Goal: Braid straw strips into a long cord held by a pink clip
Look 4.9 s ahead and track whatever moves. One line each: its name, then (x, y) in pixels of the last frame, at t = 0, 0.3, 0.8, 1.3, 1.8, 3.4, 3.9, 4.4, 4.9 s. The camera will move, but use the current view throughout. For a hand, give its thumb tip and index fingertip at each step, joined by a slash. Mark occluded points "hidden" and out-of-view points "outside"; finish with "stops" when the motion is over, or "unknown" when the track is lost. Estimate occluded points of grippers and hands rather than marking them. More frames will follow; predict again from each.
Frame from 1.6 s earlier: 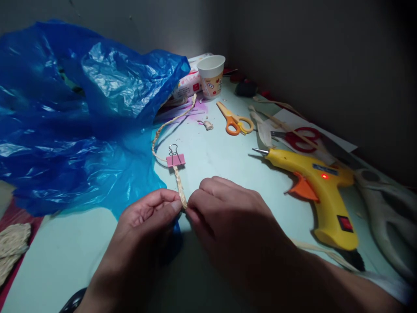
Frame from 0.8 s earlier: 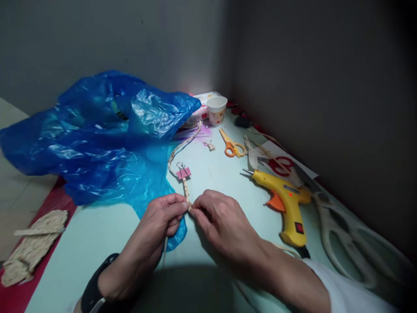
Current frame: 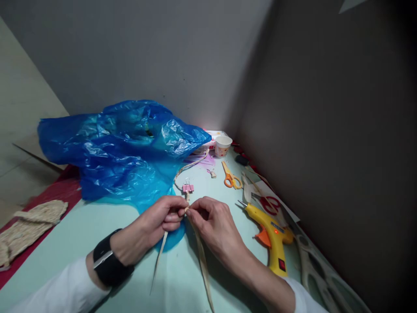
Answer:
braided straw cord: (188, 198) (190, 192) (191, 192) (181, 206) (178, 215) (178, 218) (176, 217) (179, 216) (181, 211)
pink binder clip: (188, 188) (190, 183) (189, 180) (182, 181) (178, 183) (181, 195) (180, 194) (176, 198) (183, 193)
left hand: (190, 204)/(183, 208) (193, 194)/(187, 194) (197, 196)/(194, 191) (185, 219)/(180, 191) (182, 231)/(173, 198) (182, 224)/(177, 204) (181, 228)/(175, 201) (181, 220)/(179, 202) (182, 193)/(184, 196)
right hand: (191, 210)/(187, 216) (194, 201)/(189, 206) (194, 202)/(189, 206) (189, 231)/(186, 239) (185, 237)/(184, 250) (184, 251)/(183, 265) (185, 249)/(186, 263) (189, 234)/(189, 247) (189, 231)/(186, 242)

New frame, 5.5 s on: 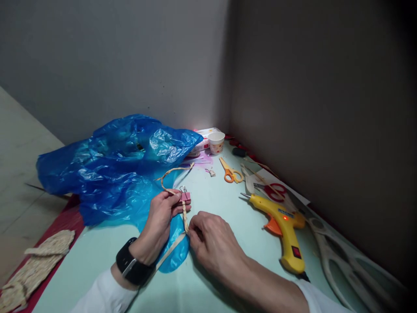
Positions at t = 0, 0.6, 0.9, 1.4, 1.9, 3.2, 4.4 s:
left hand: (185, 195)/(183, 193) (185, 193)/(181, 196) (189, 195)/(185, 200) (190, 243)/(188, 234) (191, 230)/(185, 243) (191, 237)/(188, 250) (191, 238)/(191, 240)
right hand: (194, 231)/(192, 239) (196, 228)/(193, 236) (197, 235)/(195, 242) (196, 232)/(194, 241) (198, 230)/(195, 240) (194, 249)/(194, 250) (188, 239)/(190, 246)

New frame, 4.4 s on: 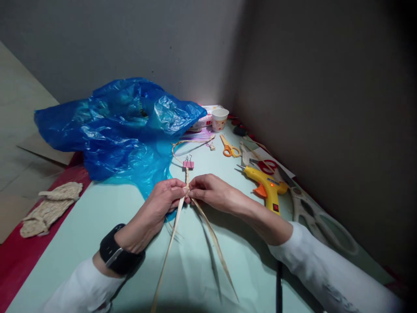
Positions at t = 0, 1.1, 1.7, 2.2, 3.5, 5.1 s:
left hand: (190, 192)/(190, 193) (188, 189)/(188, 188) (195, 211)/(198, 215) (196, 209)/(195, 210) (194, 193)/(191, 202) (186, 197)/(187, 210)
right hand: (187, 193)/(189, 200) (193, 188)/(192, 196) (193, 191)/(191, 200) (194, 194)/(189, 197) (201, 194)/(200, 200) (192, 193)/(190, 204)

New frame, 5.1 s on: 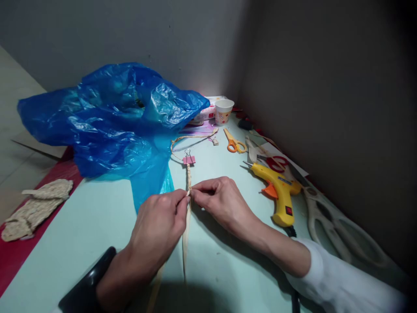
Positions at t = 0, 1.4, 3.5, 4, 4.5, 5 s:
braided straw cord: (189, 177) (191, 177) (198, 175) (191, 178) stops
single straw strip: (268, 156) (268, 156) (268, 156) (266, 156) (294, 182) (235, 224)
left hand: (187, 197)/(188, 212) (191, 194)/(192, 204) unknown
right hand: (194, 193)/(192, 205) (201, 198)/(194, 209) (267, 195)/(261, 204) (262, 144)/(266, 142) (258, 142)/(249, 147) (225, 181)/(226, 184)

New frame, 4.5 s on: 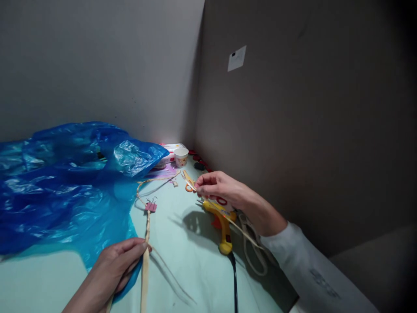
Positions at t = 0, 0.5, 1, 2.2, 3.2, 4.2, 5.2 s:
single straw strip: (225, 216) (180, 264) (190, 265) (164, 259) (165, 265) (156, 248) outside
left hand: (154, 239)/(151, 246) (153, 238)/(152, 251) (152, 240)/(150, 251) (152, 239)/(152, 247) (152, 241)/(152, 247) (154, 245)/(152, 247) (154, 247)/(151, 258)
right hand: (199, 189)/(195, 192) (170, 229)/(172, 231) (168, 233)/(172, 243) (163, 239)/(159, 246) (158, 238)/(155, 245) (157, 246)/(156, 252) (157, 261)/(155, 274)

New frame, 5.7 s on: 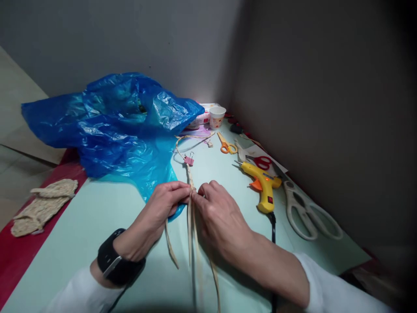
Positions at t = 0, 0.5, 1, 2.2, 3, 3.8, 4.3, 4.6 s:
single straw strip: (196, 243) (168, 235) (170, 235) (171, 231) hidden hidden hidden hidden
left hand: (196, 191)/(196, 191) (195, 192)/(191, 189) (196, 194)/(189, 188) (189, 191)/(185, 187) (188, 194)/(189, 203) (191, 191)/(192, 190) (197, 192)/(195, 193) (196, 190)/(194, 193)
right hand: (201, 206)/(193, 204) (199, 188)/(197, 187) (193, 197)/(192, 201) (191, 189)/(185, 201) (194, 193)/(193, 203) (194, 191)/(192, 198) (192, 190)/(190, 200) (193, 192)/(188, 201)

